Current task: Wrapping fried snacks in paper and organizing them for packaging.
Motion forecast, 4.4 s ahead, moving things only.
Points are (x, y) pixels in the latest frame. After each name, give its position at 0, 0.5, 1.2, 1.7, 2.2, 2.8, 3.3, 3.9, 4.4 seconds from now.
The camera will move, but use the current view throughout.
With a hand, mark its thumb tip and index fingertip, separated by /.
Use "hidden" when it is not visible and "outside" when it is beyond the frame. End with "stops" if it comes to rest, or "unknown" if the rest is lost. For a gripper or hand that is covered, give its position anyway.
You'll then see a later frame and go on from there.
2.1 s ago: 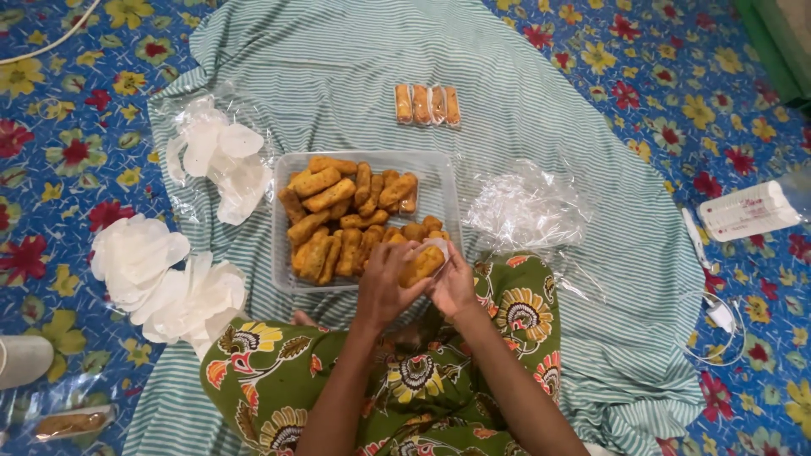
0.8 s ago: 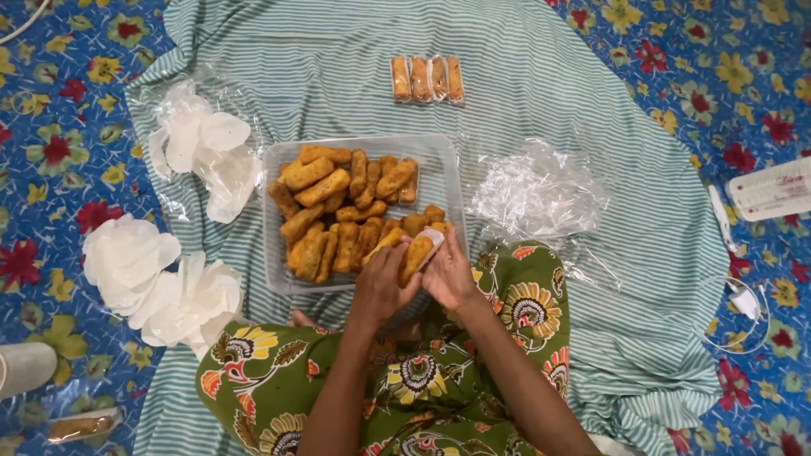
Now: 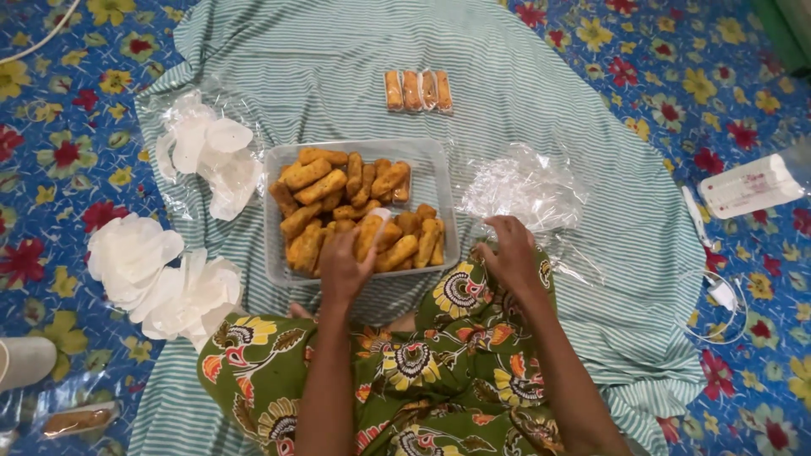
fried snack on white paper liner: (371, 234) (386, 236) (387, 244) (390, 244) (389, 234) (375, 247) stops
small clear plastic bag: hidden hidden hidden (524, 209) (503, 229) (500, 227) (450, 244) (414, 259) (423, 278)
left hand: (372, 251)/(359, 230) (384, 259)/(376, 233) (390, 247)/(372, 231) (382, 241)/(374, 236) (391, 241)/(388, 229) (476, 241)/(481, 225) (463, 261)/(451, 234) (404, 260)/(401, 259) (419, 275)/(408, 272)
right hand: (479, 247)/(485, 221) (485, 245)/(495, 221) (478, 238)/(483, 222) (518, 208)/(519, 208) (499, 237)/(502, 235) (538, 218)/(536, 221) (454, 238)/(458, 242) (424, 261)/(422, 253) (425, 261)/(425, 258)

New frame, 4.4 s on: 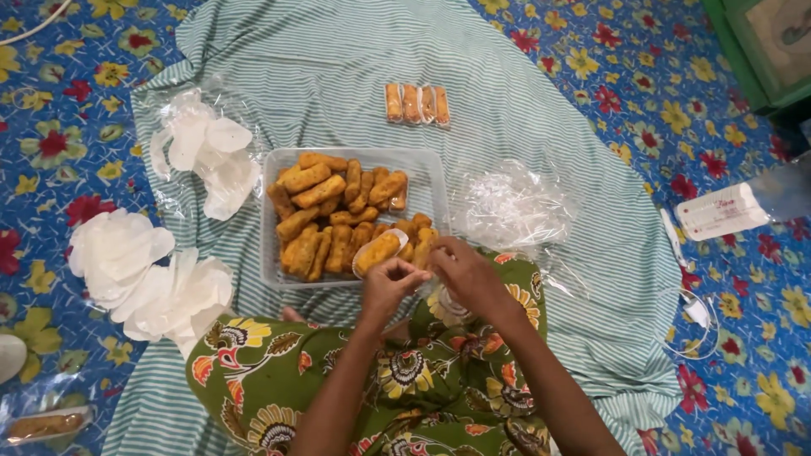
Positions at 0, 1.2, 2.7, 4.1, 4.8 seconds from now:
fried snack on white paper liner: (378, 251) (378, 251) (378, 251) (387, 245) (414, 267)
small clear plastic bag: (433, 281) (402, 244) (452, 262) (470, 250) (474, 243)
left hand: (429, 278)/(418, 275) (411, 264)/(403, 246) (436, 282)/(434, 268) (386, 262)/(375, 241) (417, 286)/(411, 261)
right hand: (436, 265)/(436, 262) (416, 345)/(413, 343) (486, 241)/(463, 224) (502, 217)/(472, 208) (504, 211)/(480, 200)

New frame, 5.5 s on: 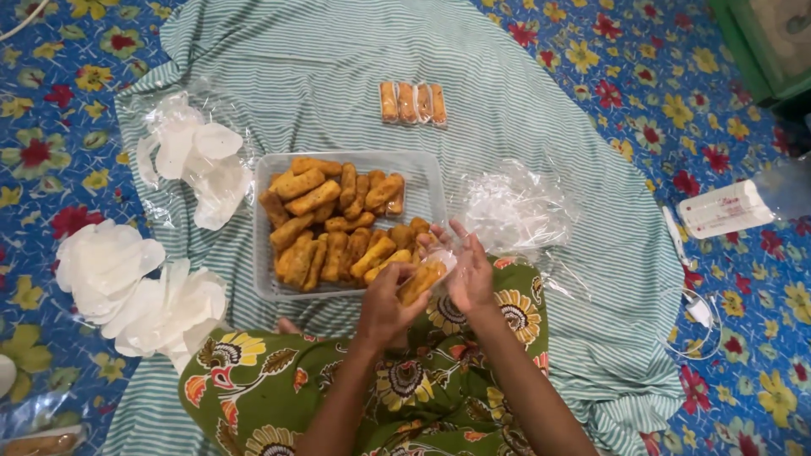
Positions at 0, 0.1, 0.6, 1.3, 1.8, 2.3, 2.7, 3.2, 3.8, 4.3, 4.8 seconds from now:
fried snack on white paper liner: (424, 279) (426, 279) (426, 274) (441, 269) (443, 267) (435, 265) (436, 259) (442, 265) (442, 255) stops
left hand: (429, 296)/(415, 271) (430, 295)/(413, 272) (433, 287)/(415, 271) (432, 298)/(426, 274) (430, 300)/(420, 281) (421, 294)/(402, 274) (425, 293)/(414, 266) (434, 298)/(430, 273) (428, 289)/(418, 280) (420, 281)/(406, 288) (422, 281)/(407, 288)
right hand: (476, 233)/(454, 220) (472, 234)/(451, 221) (446, 250)/(436, 233) (461, 245)/(450, 228) (436, 266)/(430, 247) (417, 278)/(410, 261) (415, 282)/(411, 242) (463, 238)/(450, 215) (440, 247)/(439, 223) (429, 261)/(426, 243) (426, 273)/(429, 257)

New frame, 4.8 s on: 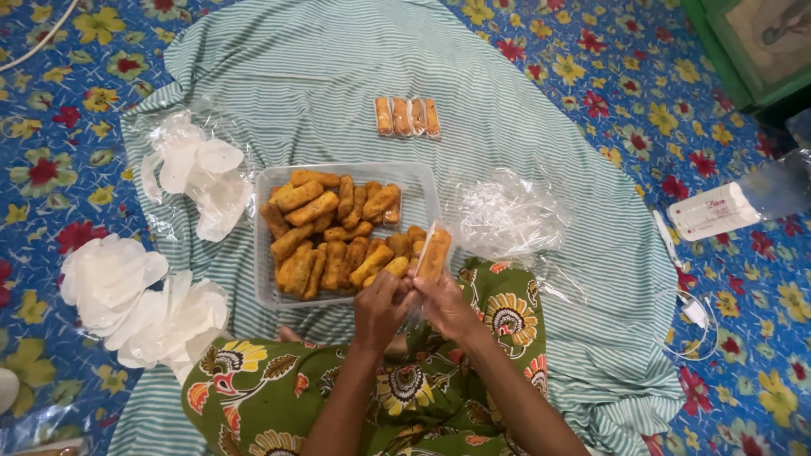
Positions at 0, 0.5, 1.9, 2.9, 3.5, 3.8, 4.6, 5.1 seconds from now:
fried snack on white paper liner: (433, 256) (450, 260) (421, 288) (423, 291) (432, 289) (430, 295) (420, 284) (415, 283)
small clear plastic bag: (432, 261) (454, 276) (426, 288) (429, 292) (439, 291) (439, 297) (430, 287) (428, 286)
left hand: (416, 288)/(402, 295) (399, 280)/(388, 284) (403, 274)/(405, 277) (398, 279)/(388, 286) (424, 310)/(404, 251) (432, 319)/(427, 270) (427, 302)/(415, 272) (422, 300)/(410, 271)
right hand: (420, 280)/(423, 265) (448, 286)/(443, 273) (446, 280)/(451, 283) (449, 282)/(456, 287) (458, 278)/(466, 285) (457, 284)/(464, 289) (463, 274)/(457, 279) (489, 274)/(474, 278)

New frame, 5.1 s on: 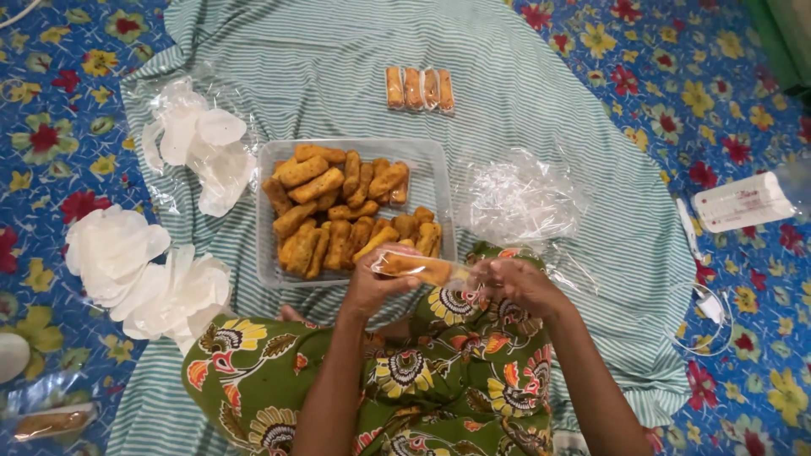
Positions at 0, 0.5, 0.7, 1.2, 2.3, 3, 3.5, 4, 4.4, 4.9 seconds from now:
fried snack on white paper liner: (416, 267) (430, 292) (432, 296) (434, 291) (448, 252) (465, 239) (478, 241) (474, 238) (475, 238) (465, 242)
small clear plastic bag: (428, 271) (435, 296) (438, 305) (441, 301) (445, 264) (455, 246) (467, 248) (461, 245) (463, 244) (455, 247)
left hand: (420, 286)/(410, 255) (439, 321)/(437, 284) (433, 312)/(433, 273) (413, 272)/(410, 250) (408, 251)/(410, 244) (424, 273)/(420, 263) (405, 264)/(399, 283) (442, 289)/(423, 256) (444, 286)/(429, 261) (449, 284)/(438, 253)
right hand: (494, 261)/(478, 264) (443, 310)/(435, 253) (418, 344)/(413, 267) (428, 326)/(424, 269) (446, 248)/(444, 236) (493, 231)/(464, 222) (481, 252)/(492, 232) (478, 248)/(486, 234) (474, 249)/(486, 233) (466, 249)/(471, 231)

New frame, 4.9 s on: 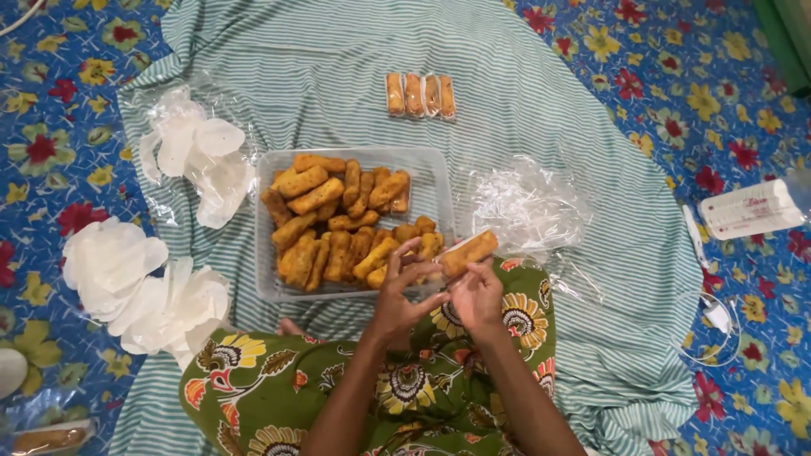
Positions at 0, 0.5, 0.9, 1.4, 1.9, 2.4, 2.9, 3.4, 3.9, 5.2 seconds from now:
fried snack on white paper liner: (468, 253) (478, 247) (483, 248) (459, 260) (467, 256) (433, 280) (426, 300) (428, 314) (428, 317) (434, 305)
small clear plastic bag: (457, 260) (467, 253) (473, 253) (454, 264) (460, 262) (431, 295) (430, 314) (434, 328) (434, 329) (442, 317)
left hand: (452, 299)/(441, 267) (437, 288)/(431, 285) (415, 275)/(415, 261) (425, 279)/(421, 274) (405, 267)/(406, 265) (431, 276)/(423, 247) (404, 264)/(406, 254) (399, 281)/(421, 281) (414, 290)/(413, 283) (406, 276)/(422, 276)
right hand: (469, 261)/(474, 242) (473, 266)/(490, 245) (478, 269)/(500, 241) (456, 277)/(473, 255) (459, 269)/(478, 241) (439, 296)/(433, 262) (429, 315)/(420, 276) (421, 341)/(417, 285) (424, 345)/(420, 289) (432, 329)/(422, 282)

